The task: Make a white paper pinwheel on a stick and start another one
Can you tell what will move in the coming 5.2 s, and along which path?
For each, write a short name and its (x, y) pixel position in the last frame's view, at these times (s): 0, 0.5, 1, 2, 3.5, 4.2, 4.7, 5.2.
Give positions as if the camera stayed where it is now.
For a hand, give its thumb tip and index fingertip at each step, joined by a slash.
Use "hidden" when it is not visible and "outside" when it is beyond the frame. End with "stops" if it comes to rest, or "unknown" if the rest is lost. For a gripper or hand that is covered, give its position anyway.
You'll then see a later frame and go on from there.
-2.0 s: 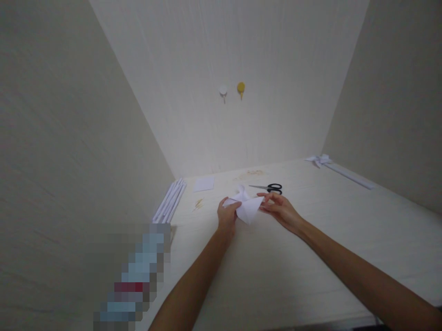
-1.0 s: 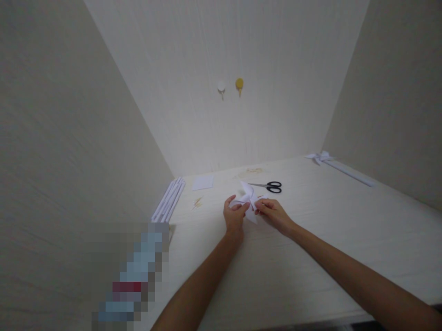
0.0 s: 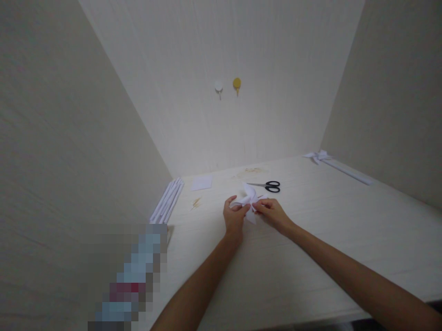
white paper pinwheel head: (249, 200) (249, 200) (248, 200) (257, 210) (253, 217) (229, 237) (229, 239) (238, 205)
wooden toothpick: hidden hidden hidden hidden hidden (195, 204) (198, 207) (244, 189)
left hand: (250, 204)/(237, 197) (251, 205)/(232, 194) (248, 204)/(231, 195) (252, 206)/(255, 209) (250, 221)/(253, 219) (225, 235)/(235, 235) (223, 238)/(234, 238) (234, 205)/(237, 204)
right hand: (253, 204)/(254, 213) (253, 205)/(254, 213) (258, 202)/(266, 193) (260, 210)/(264, 194) (270, 190)/(265, 194) (198, 205)/(198, 205) (200, 208)/(201, 209) (242, 196)/(240, 194)

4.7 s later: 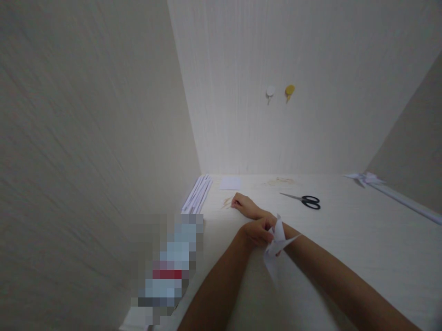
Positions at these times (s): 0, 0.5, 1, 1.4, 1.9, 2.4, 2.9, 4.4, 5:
white paper pinwheel head: (277, 244) (278, 210) (284, 207) (283, 205) (288, 206) (290, 208) (289, 207) stops
wooden toothpick: (231, 204) (285, 195) (302, 208) (303, 208) (298, 213) stops
left hand: (274, 240)/(278, 243) (279, 209)/(279, 210) (284, 208)/(279, 214) (282, 207)/(278, 214) (287, 210)/(281, 218) (289, 212)/(281, 220) (287, 211)/(282, 219) (289, 212)/(287, 221) (287, 210)/(284, 219)
right hand: (233, 206)/(234, 207) (283, 203)/(279, 200) (306, 207)/(304, 204) (306, 210)/(303, 202) (302, 215)/(300, 213) (301, 212)/(304, 219) (301, 213)/(304, 219) (297, 215)/(303, 223) (297, 215)/(304, 225)

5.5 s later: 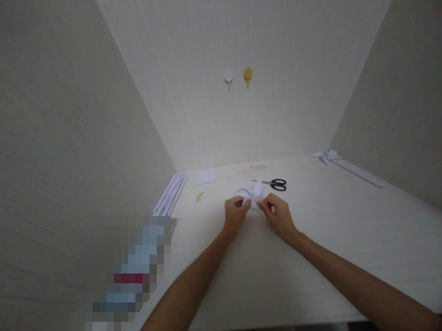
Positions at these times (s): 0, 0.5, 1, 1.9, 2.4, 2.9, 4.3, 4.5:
left hand: (250, 200)/(248, 210) (251, 201)/(247, 210) (253, 203)/(251, 211) stops

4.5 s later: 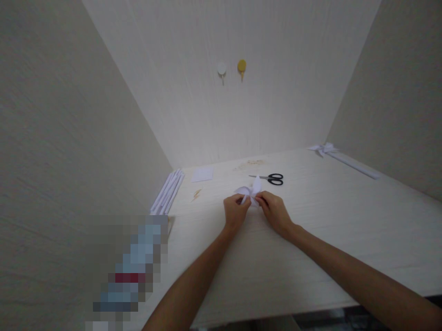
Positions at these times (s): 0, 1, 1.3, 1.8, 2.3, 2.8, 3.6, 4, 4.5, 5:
right hand: (257, 198)/(255, 203) (254, 200)/(257, 201) (255, 200)/(253, 201) (256, 200)/(251, 201) (256, 200)/(251, 201) (256, 199)/(251, 201) (257, 199)/(253, 197) (260, 198)/(255, 191) stops

